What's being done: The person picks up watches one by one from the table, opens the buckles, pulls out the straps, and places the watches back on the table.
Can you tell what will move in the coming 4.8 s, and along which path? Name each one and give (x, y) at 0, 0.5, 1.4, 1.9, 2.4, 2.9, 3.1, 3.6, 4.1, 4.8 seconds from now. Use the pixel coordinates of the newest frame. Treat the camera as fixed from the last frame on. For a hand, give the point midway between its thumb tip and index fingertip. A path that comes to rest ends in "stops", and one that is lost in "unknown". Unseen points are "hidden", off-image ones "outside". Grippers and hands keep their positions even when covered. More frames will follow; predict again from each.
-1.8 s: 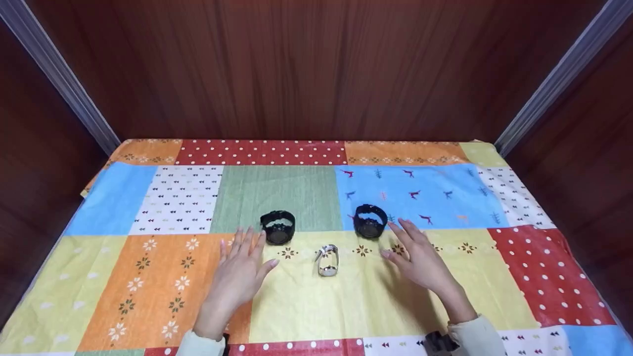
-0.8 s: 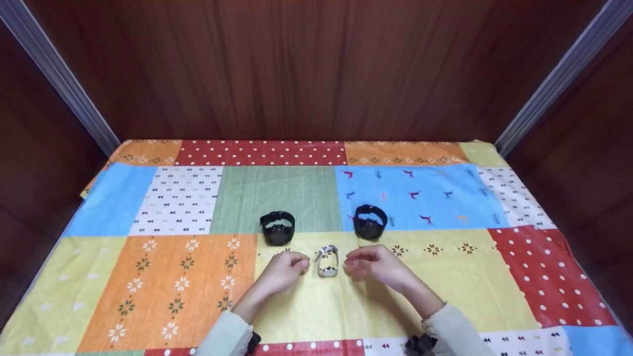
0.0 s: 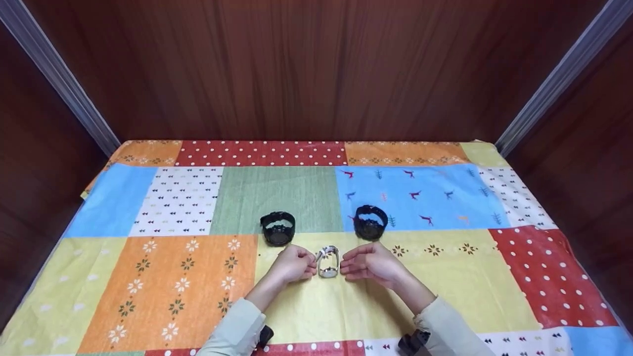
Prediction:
white strap watch: (327, 263) (327, 263) (326, 232) (326, 226) (328, 225) (330, 231) stops
left hand: (320, 258) (322, 258) (321, 230) (320, 224) (326, 219) (330, 226) (332, 225) (334, 226) stops
right hand: (351, 259) (348, 259) (344, 228) (342, 223) (343, 219) (339, 219) (339, 220) stops

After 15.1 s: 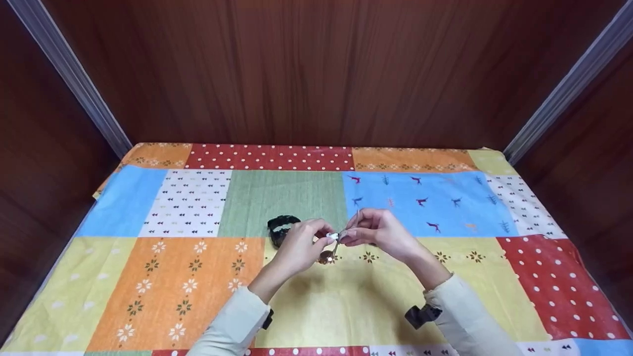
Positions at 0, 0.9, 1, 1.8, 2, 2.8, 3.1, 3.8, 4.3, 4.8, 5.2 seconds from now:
left hand: (339, 234) (345, 232) (345, 233) (345, 235) (345, 234) (338, 234) (339, 232) (339, 235) (341, 234) (342, 231) (335, 221)

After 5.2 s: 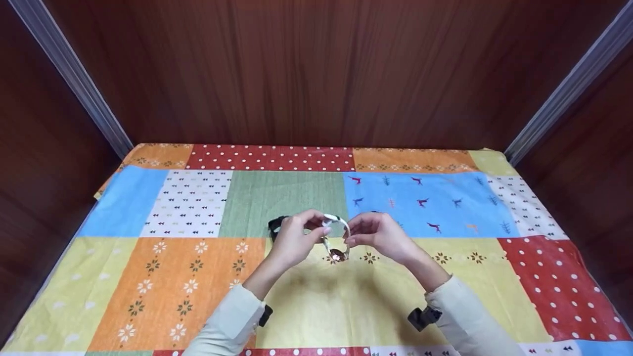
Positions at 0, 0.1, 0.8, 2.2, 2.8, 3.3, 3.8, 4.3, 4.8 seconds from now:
white strap watch: (336, 240) (336, 239) (335, 246) (331, 259) stops
left hand: (335, 222) (333, 220) (328, 231) (321, 241) (319, 238) (325, 234) (334, 231) (350, 227) (366, 225)
right hand: (350, 234) (351, 233) (353, 237) (353, 247) (359, 231) (369, 223) (386, 220) (397, 223) (401, 226)

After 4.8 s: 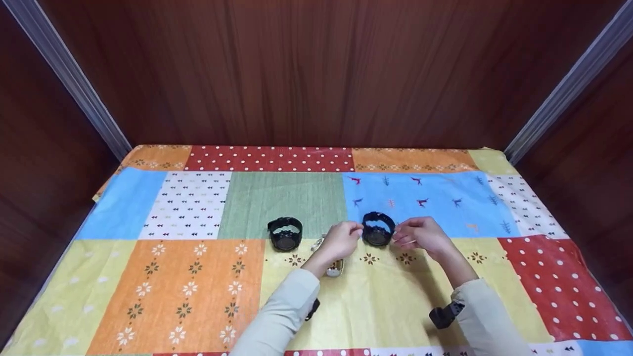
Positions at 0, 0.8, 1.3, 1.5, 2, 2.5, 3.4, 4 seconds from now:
black digital watch: (378, 229) (378, 229) (377, 229) (377, 230) (376, 232) (376, 226) (356, 220) (340, 220)
left hand: (367, 225) (370, 220) (369, 222) (370, 222) (369, 227) (365, 217) (343, 214) (326, 214)
right hand: (401, 227) (402, 230) (401, 231) (400, 231) (399, 231) (401, 225) (379, 219) (365, 218)

